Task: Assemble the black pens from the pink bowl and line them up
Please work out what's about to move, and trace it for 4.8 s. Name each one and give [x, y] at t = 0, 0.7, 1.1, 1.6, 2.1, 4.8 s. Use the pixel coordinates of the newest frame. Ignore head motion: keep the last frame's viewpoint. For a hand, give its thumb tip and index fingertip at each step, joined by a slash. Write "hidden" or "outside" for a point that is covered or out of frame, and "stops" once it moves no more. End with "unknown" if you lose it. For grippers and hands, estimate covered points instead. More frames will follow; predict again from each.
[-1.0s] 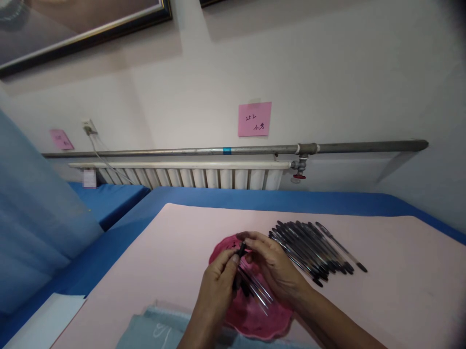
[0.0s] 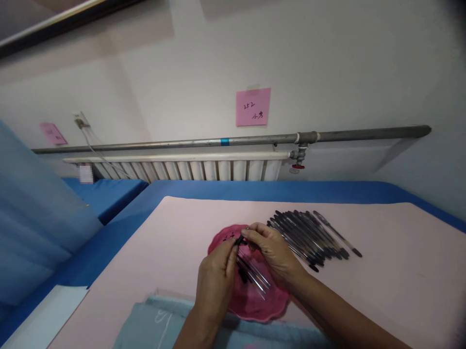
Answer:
black pen with clear barrel: [237, 252] [214, 243] [200, 244] [204, 288] [238, 309] hidden
left hand: [236, 247]/[242, 239] [220, 235]/[215, 237] [204, 233]/[200, 237] [210, 278]/[207, 275] [249, 301]/[242, 302] [315, 244]/[302, 238]
right hand: [242, 228]/[247, 238] [241, 236]/[238, 237] [225, 277]/[218, 277] [241, 257]/[229, 261] [273, 253]/[257, 262] unknown

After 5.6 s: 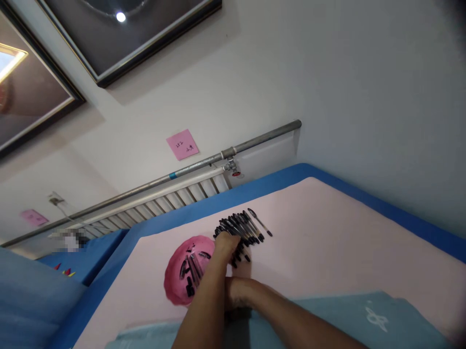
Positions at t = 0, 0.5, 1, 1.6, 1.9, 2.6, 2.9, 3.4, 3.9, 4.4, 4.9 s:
black pen with clear barrel: hidden hidden hidden hidden hidden [200, 237] [199, 239] [197, 245] [189, 260] stops
thin black ink refill: hidden hidden hidden hidden hidden hidden hidden [185, 255] [164, 250] stops
left hand: [237, 232]/[233, 231] [190, 229]/[190, 230] [166, 259]/[169, 253] [192, 260]/[189, 261] [191, 260]/[191, 264] [194, 262]/[195, 265] [195, 268]/[195, 267] [186, 263]/[188, 267] [169, 249]/[169, 253] stops

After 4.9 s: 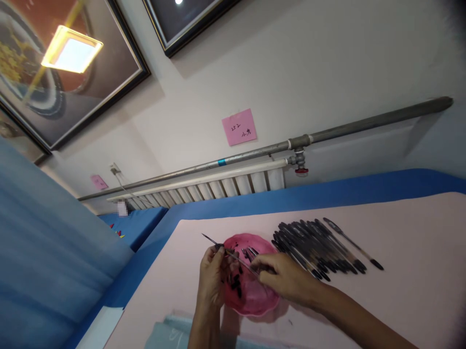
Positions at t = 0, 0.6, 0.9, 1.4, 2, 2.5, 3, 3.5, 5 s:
black pen with clear barrel: [252, 270] [251, 271] [250, 270] [257, 262] [252, 266] [245, 266] [249, 265] [253, 265] [255, 260]
black pen grip sleeve: hidden hidden hidden hidden [225, 247] [226, 247] [233, 252] [242, 256] [246, 258]
left hand: [227, 245]/[222, 250] [228, 245]/[222, 250] [233, 247]/[228, 251] [239, 263]/[242, 261] [232, 249]/[229, 248] [229, 247]/[226, 246] [238, 252]/[236, 253] [246, 253]/[243, 255] [245, 254]/[242, 257]
right hand: [264, 277]/[251, 278] [264, 276]/[250, 277] [261, 274]/[249, 276] [258, 259]/[250, 257] [258, 267]/[246, 265] [258, 274]/[247, 275] [258, 271]/[248, 266] [255, 269]/[253, 267] [257, 264]/[245, 257]

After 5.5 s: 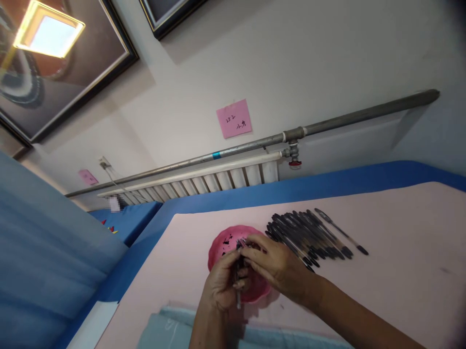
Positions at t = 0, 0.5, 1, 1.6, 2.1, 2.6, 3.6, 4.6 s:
black pen with clear barrel: [239, 275] [216, 254] [220, 252] [231, 248] [232, 247] [232, 248] [254, 227] [254, 229]
black pen grip sleeve: [240, 252] [202, 240] [203, 241] [211, 238] [212, 239] [212, 239] [242, 210] [242, 211]
black pen end plug: hidden [242, 263] [240, 263] [250, 252] [251, 252] [251, 253] hidden hidden
left hand: [243, 248]/[243, 252] [206, 235]/[207, 237] [210, 235]/[213, 237] [233, 238]/[232, 242] [233, 237]/[233, 242] [232, 238]/[233, 243] [216, 239]/[219, 240] unknown
right hand: [252, 255]/[238, 252] [245, 267]/[238, 271] [243, 263]/[238, 265] [250, 253]/[246, 253] [248, 255]/[247, 259] [250, 256]/[249, 259] [260, 237]/[254, 237] [260, 237]/[256, 237]

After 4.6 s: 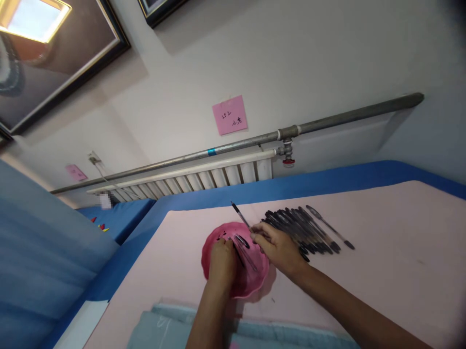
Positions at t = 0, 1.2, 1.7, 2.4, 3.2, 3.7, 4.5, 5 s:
black pen with clear barrel: [248, 226] [231, 249] [231, 248] [230, 248] [231, 253] [230, 251] [230, 252] [232, 254]
black pen grip sleeve: [237, 208] [217, 242] [216, 241] [216, 241] [215, 243] [215, 239] [215, 240] [217, 243]
right hand: [254, 233]/[249, 233] [245, 254]/[239, 258] [245, 253]/[238, 257] [245, 256]/[243, 262] [241, 258]/[238, 266] stops

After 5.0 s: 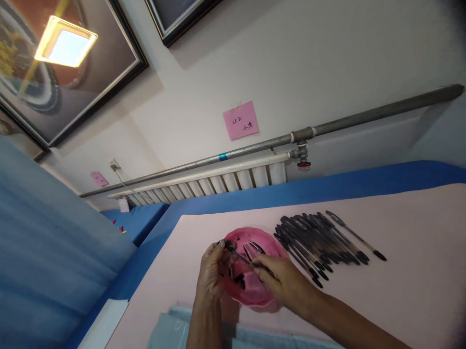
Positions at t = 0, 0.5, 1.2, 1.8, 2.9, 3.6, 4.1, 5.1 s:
black pen with clear barrel: [247, 261] [247, 261] [245, 253] [244, 252] [250, 254] hidden hidden hidden
clear pen barrel: hidden hidden hidden hidden [253, 273] [253, 273] [252, 263] [251, 245]
left hand: [227, 240]/[224, 243] [228, 241]/[224, 243] [229, 265]/[231, 262] [221, 244]/[220, 248] [228, 241]/[224, 241] [223, 243]/[220, 243] [250, 261]/[248, 263] [255, 254]/[253, 266]
right hand: [257, 267]/[252, 274] [257, 268]/[252, 274] [256, 259]/[250, 263] [257, 259]/[250, 263] [262, 257]/[259, 263] [325, 251]/[322, 261] [289, 243]/[294, 254] [270, 253]/[269, 262]

